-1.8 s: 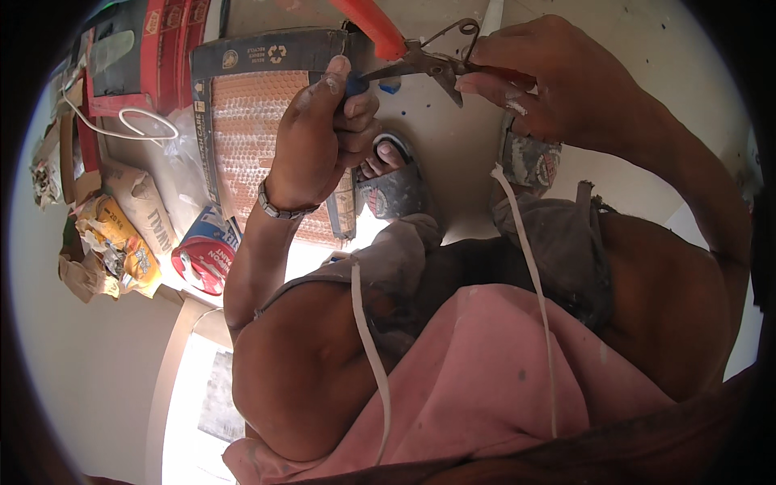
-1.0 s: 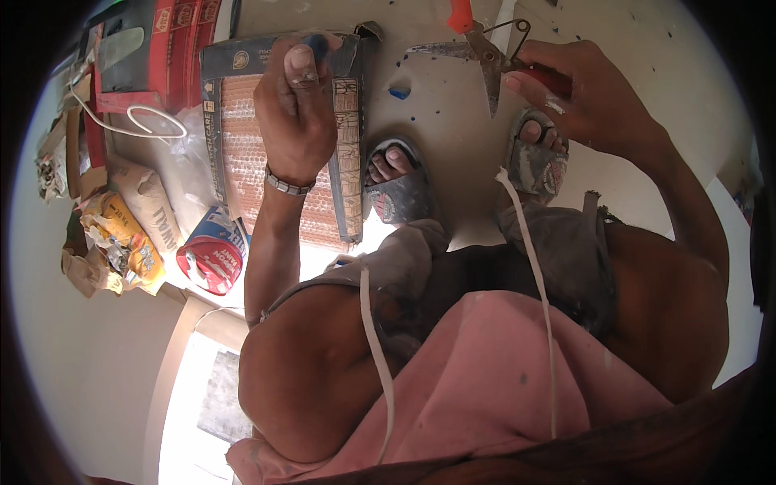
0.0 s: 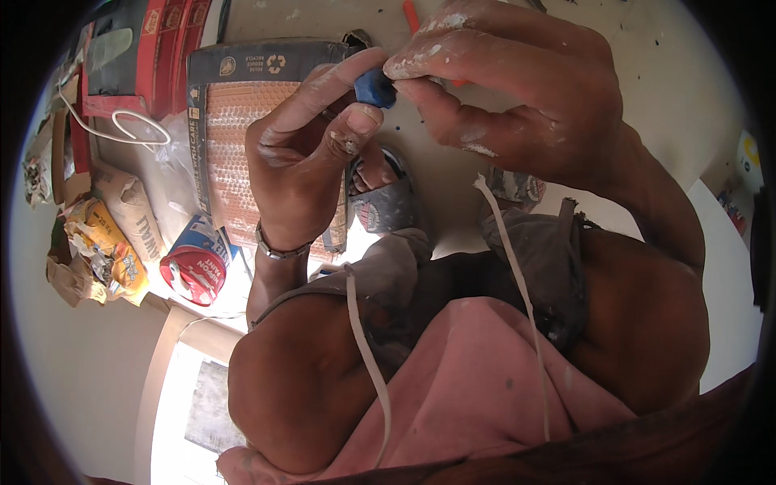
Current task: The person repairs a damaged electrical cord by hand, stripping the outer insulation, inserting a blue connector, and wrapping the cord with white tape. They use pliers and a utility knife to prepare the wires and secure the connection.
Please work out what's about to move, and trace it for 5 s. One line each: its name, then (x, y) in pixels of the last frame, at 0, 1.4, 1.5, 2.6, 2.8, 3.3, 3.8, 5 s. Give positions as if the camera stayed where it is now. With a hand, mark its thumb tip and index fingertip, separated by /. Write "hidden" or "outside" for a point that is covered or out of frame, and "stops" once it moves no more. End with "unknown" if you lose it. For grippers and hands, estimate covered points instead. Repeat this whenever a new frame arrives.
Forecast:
orange-handled metal snips: (434, 78) (434, 78) (434, 78) (434, 78) (434, 78) (434, 66) (437, 70) (415, 96)
small blue plastic plug: (375, 87) (317, 72) (318, 73) (342, 71) (344, 54) (294, 64) (314, 79) (364, 104)
left hand: (368, 116)/(371, 62) (317, 105)/(284, 44) (321, 106)/(284, 46) (283, 97)/(296, 51) (265, 83)/(297, 31) (281, 94)/(272, 49) (291, 103)/(297, 57) (338, 95)/(371, 95)
right hand: (421, 76)/(422, 59) (365, 44)/(365, 35) (361, 47)/(362, 36) (399, 23)/(408, 27) (454, 14)/(454, 16) (452, 77)/(444, 55) (457, 83)/(450, 52) (485, 103)/(438, 76)

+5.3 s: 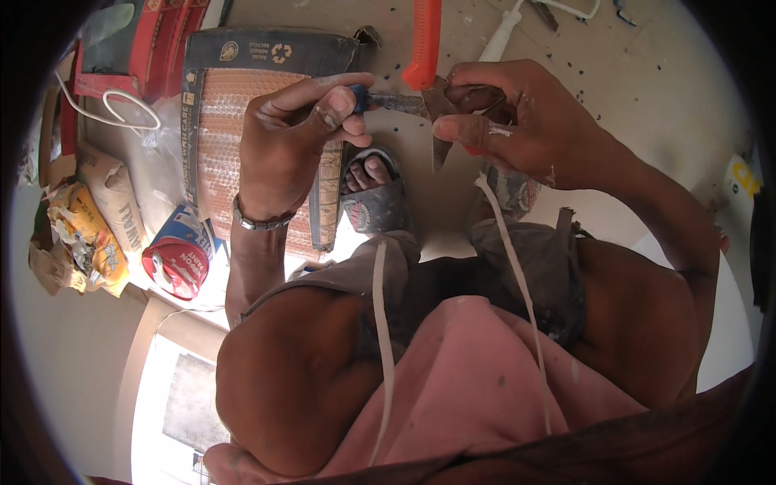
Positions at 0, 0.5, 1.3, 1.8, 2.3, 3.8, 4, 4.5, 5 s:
orange-handled metal snips: (438, 105) (429, 97) (426, 105) (444, 138) (450, 107) (468, 99) (447, 69) (423, 76) (423, 76)
small blue plastic plug: (358, 99) (357, 99) (359, 107) (359, 109) (367, 109) (323, 107) (337, 103) (360, 109) (360, 103)
left hand: (346, 94)/(361, 76) (332, 83)/(361, 96) (329, 99)/(356, 102) (347, 106)/(350, 75) (348, 96)/(367, 91) (311, 129)/(310, 86) (318, 132)/(318, 84) (356, 133)/(333, 102) (354, 126)/(348, 102)
right hand: (443, 127)/(444, 117) (484, 95)/(442, 68) (488, 105)/(439, 82) (459, 161)/(441, 162) (474, 140)/(465, 103) (468, 115)/(480, 108) (447, 82)/(459, 80) (408, 101)/(403, 74) (403, 111)/(432, 103)

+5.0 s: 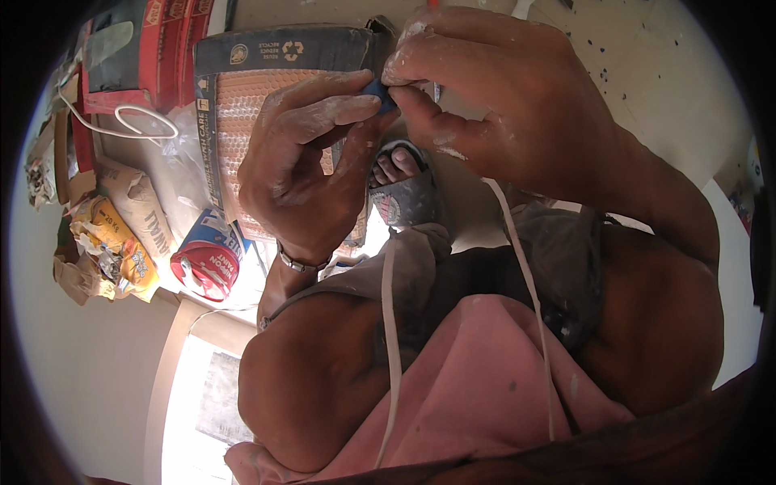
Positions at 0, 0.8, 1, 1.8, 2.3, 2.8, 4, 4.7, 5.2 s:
small blue plastic plug: (378, 96) (395, 88) (395, 86) (370, 78) (365, 63) (301, 17) (388, 93) (502, 42) (554, 24)
white wire paint roller frame: hidden hidden hidden outside outside outside (429, 33) outside (504, 2)
left hand: (375, 119)/(365, 95) (343, 97)/(377, 62) (346, 102)/(375, 66) (340, 71)/(375, 66) (342, 56)/(372, 43) (261, 45)/outside (375, 106)/(388, 61) (448, 33)/(450, 14) (491, 42)/outside
right hand: (425, 100)/(455, 90) (445, 84)/(455, 71) (432, 89)/(434, 67) outside/(568, 17) (557, 30)/(558, 40) (604, 47)/(606, 66) (513, 87)/(523, 75) (521, 81)/(515, 9) (568, 55)/(568, 8)

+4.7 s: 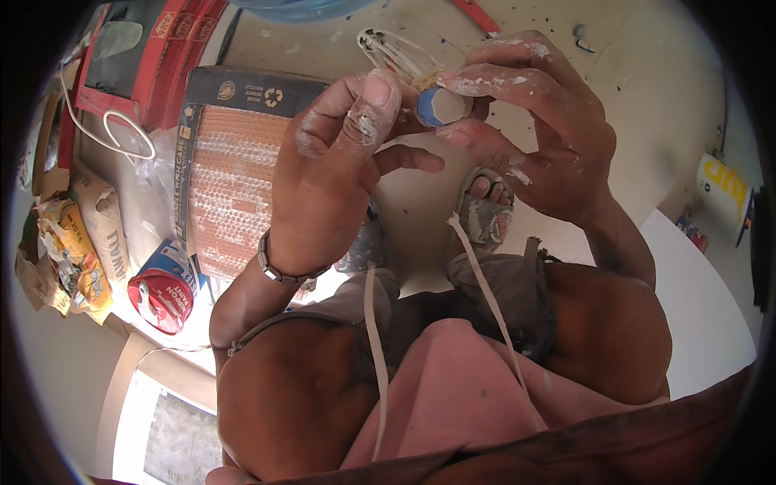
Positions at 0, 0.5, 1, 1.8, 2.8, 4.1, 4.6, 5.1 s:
small blue plastic plug: (441, 107) (485, 89) (504, 89) (490, 23) (517, 45) (575, 15) (510, 43) (541, 105)
white wire paint roller frame: (415, 67) (448, 75) (463, 78) (436, 41) (460, 67) (452, 50) (458, 82) (457, 126)
left hand: (403, 101)/(407, 84) (434, 107)/(432, 58) (455, 99)/(445, 54) (440, 57)/outside (431, 97)/(430, 33) (434, 90)/(455, 21) (417, 84)/(410, 51) (418, 118)/(413, 64)
right hand: (454, 136)/(452, 82) (496, 113)/(496, 77) (526, 112)/(528, 79) (514, 41)/(496, 2) (519, 71)/(524, 26) (644, 95)/outside (540, 90)/(536, 28) (554, 152)/(542, 68)

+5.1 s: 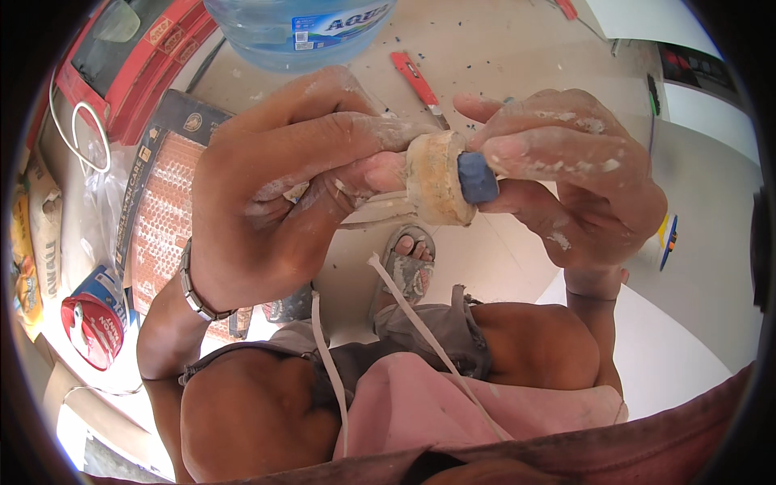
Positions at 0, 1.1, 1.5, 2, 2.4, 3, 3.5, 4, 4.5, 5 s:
small blue plastic plug: (478, 177) (427, 207) (427, 153) (420, 168) (419, 205) (397, 204) (393, 169) (366, 209) (389, 208) (337, 163)
white wire paint roller frame: (418, 188) (377, 204) (384, 171) (370, 174) (381, 208) (362, 180) (401, 139) (372, 180) (387, 180) (348, 145)
left hand: (395, 180)/(393, 140) (350, 186)/(355, 147) (345, 165)/(361, 121) (343, 163)/(363, 121) (333, 201)/(369, 153) (338, 184)/(364, 161) (364, 175)/(370, 128) (368, 216)/(353, 168) (385, 219)/(374, 165) (338, 172)/(327, 126)
right hand: (483, 205)/(482, 156) (442, 212)/(443, 182) (446, 175)/(443, 159) (450, 191)/(459, 158) (429, 224)/(463, 207) (423, 201)/(389, 148) (414, 183)/(412, 148) (387, 219)/(388, 190) (395, 210)/(395, 186) (387, 176)/(372, 166)

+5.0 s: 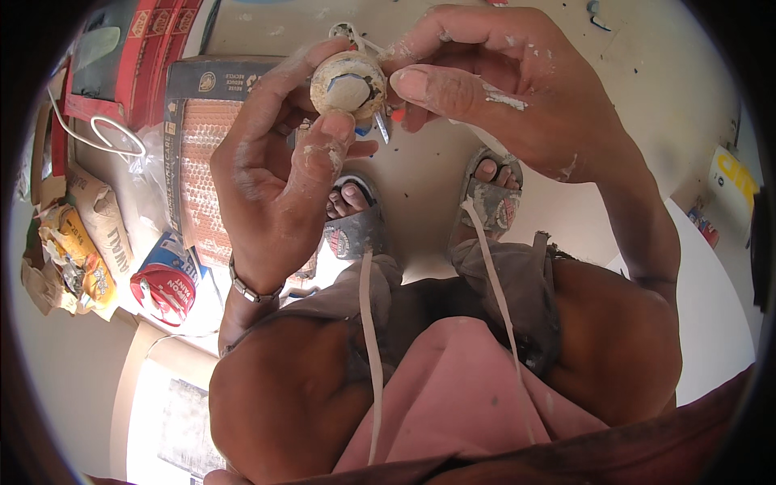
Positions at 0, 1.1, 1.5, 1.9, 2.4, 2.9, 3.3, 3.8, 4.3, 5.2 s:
small blue plastic plug: (349, 91) (354, 160) (378, 150) (385, 163) (376, 155) (372, 178) (363, 173) (358, 132) (332, 115) (354, 125)
white wire paint roller frame: (352, 65) (336, 120) (363, 115) (366, 127) (367, 132) (357, 151) (354, 150) (349, 100) (333, 91) (355, 90)
left hand: (342, 107)/(331, 45) (340, 183)/(312, 108) (375, 172)/(335, 108) (386, 184)/(352, 112) (369, 180)/(336, 110) (374, 181)/(338, 91) (368, 168)/(321, 78) (347, 147)/(317, 70) (340, 137)/(302, 74) (324, 164)/(312, 88)
right hand: (411, 103)/(394, 88) (418, 139)/(413, 96) (438, 166)/(438, 121) (467, 148)/(452, 100) (433, 177)/(417, 127) (417, 146)/(389, 95) (421, 177)/(395, 123) (393, 146)/(385, 71) (400, 159)/(365, 71) (392, 186)/(360, 88)

